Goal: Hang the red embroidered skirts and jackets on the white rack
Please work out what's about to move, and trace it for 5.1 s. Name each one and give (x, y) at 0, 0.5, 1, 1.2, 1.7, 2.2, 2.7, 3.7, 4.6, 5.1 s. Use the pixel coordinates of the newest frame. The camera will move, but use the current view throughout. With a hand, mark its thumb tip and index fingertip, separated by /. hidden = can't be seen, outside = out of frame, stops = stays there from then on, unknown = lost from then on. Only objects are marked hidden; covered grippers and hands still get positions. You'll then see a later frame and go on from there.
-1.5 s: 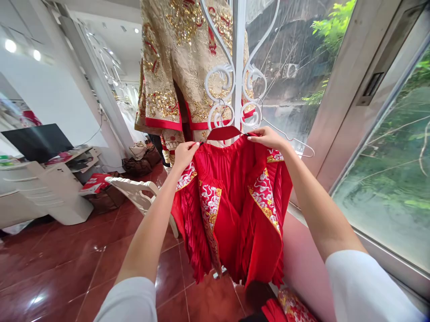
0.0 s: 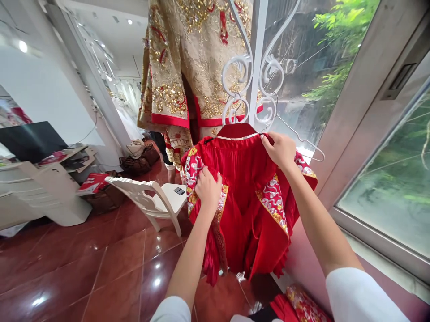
red pleated skirt with embroidered panels: (242, 204) (232, 202) (229, 203) (232, 203) (235, 205) (227, 202) (227, 203) (234, 198) (225, 192) (225, 190)
left hand: (217, 172)/(207, 166) (206, 157)/(198, 162) (200, 145)/(200, 157) (217, 132)/(217, 144) (204, 179)/(202, 177) (168, 151)/(165, 158) (200, 134)/(202, 140) unknown
right hand: (262, 137)/(265, 144) (248, 134)/(253, 142) (208, 133)/(207, 135) (214, 129)/(212, 138) (217, 140)/(211, 137) unknown

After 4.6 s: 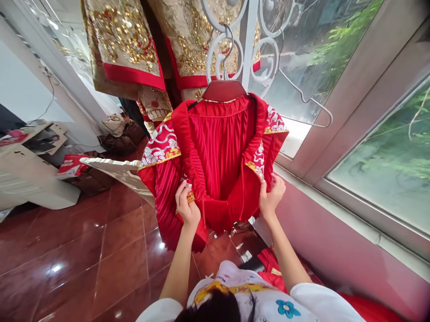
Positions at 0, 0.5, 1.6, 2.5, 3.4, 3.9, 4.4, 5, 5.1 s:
left hand: (188, 196)/(192, 185) (201, 202)/(197, 194) (226, 206)/(225, 198) (234, 202)/(232, 199) (235, 190)/(235, 190) (225, 171)/(224, 167) (240, 191)/(238, 201) (233, 183)/(231, 175) (238, 180)/(239, 177)
right hand: (265, 183)/(267, 175) (224, 198)/(224, 203) (228, 197)/(230, 201) (233, 183)/(232, 187) (236, 170)/(236, 178) (227, 162)/(226, 165) (234, 180)/(232, 184) (244, 187)/(242, 187) (244, 188)/(242, 189)

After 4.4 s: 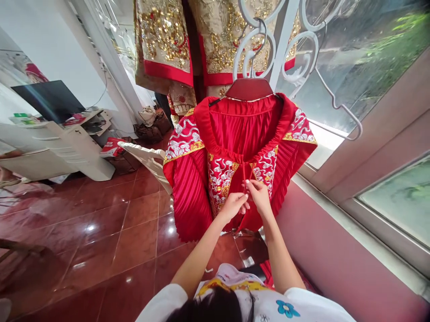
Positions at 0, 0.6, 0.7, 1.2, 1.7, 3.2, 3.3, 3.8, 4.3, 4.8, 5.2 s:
red pleated skirt with embroidered panels: (234, 165) (232, 167) (231, 166) (232, 167) (233, 166) (237, 168) (237, 169) (239, 172) (235, 171) stops
left hand: (251, 193)/(247, 203) (244, 184)/(244, 176) (250, 183)/(252, 179) (249, 184)/(241, 178) (240, 191)/(236, 189) (231, 209)/(243, 203) (229, 217)/(236, 214) (195, 180)/(196, 177) (163, 181)/(163, 178) (245, 159)/(242, 159) (252, 158)/(252, 158)
right hand: (246, 181)/(243, 185) (256, 190)/(253, 190) (255, 192)/(253, 193) (255, 195)/(253, 196) (252, 193)/(251, 195) (269, 187)/(268, 194) (272, 185)/(272, 192) (294, 168)/(288, 168) (279, 157)/(277, 156) (263, 149)/(261, 151) (261, 149)/(265, 155)

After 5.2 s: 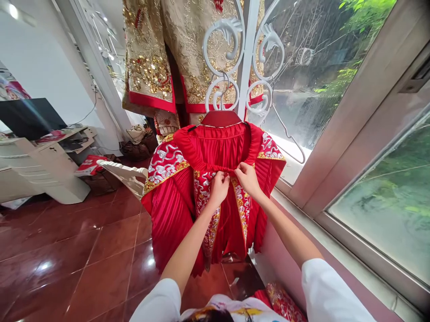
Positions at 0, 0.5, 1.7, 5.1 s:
left hand: (228, 176)/(229, 176) (199, 153)/(192, 147) (227, 159)/(229, 158) (185, 147)/(183, 124)
right hand: (234, 168)/(239, 174) (253, 152)/(260, 159) (232, 154)/(225, 156) unknown

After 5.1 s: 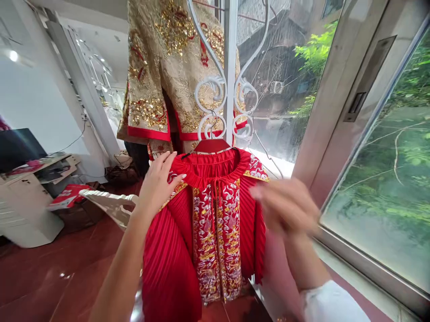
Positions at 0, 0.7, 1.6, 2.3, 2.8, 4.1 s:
left hand: (182, 173)/(180, 154) (178, 153)/(180, 152) (178, 162)/(177, 169) (166, 198)/(166, 198) (164, 202)/(164, 200) (180, 186)/(163, 171)

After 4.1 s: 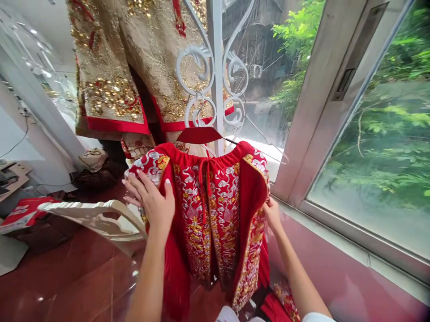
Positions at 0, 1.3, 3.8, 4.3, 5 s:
red pleated skirt with embroidered panels: (208, 215) hidden (194, 223) stops
red embroidered jacket: hidden outside outside outside (147, 207)

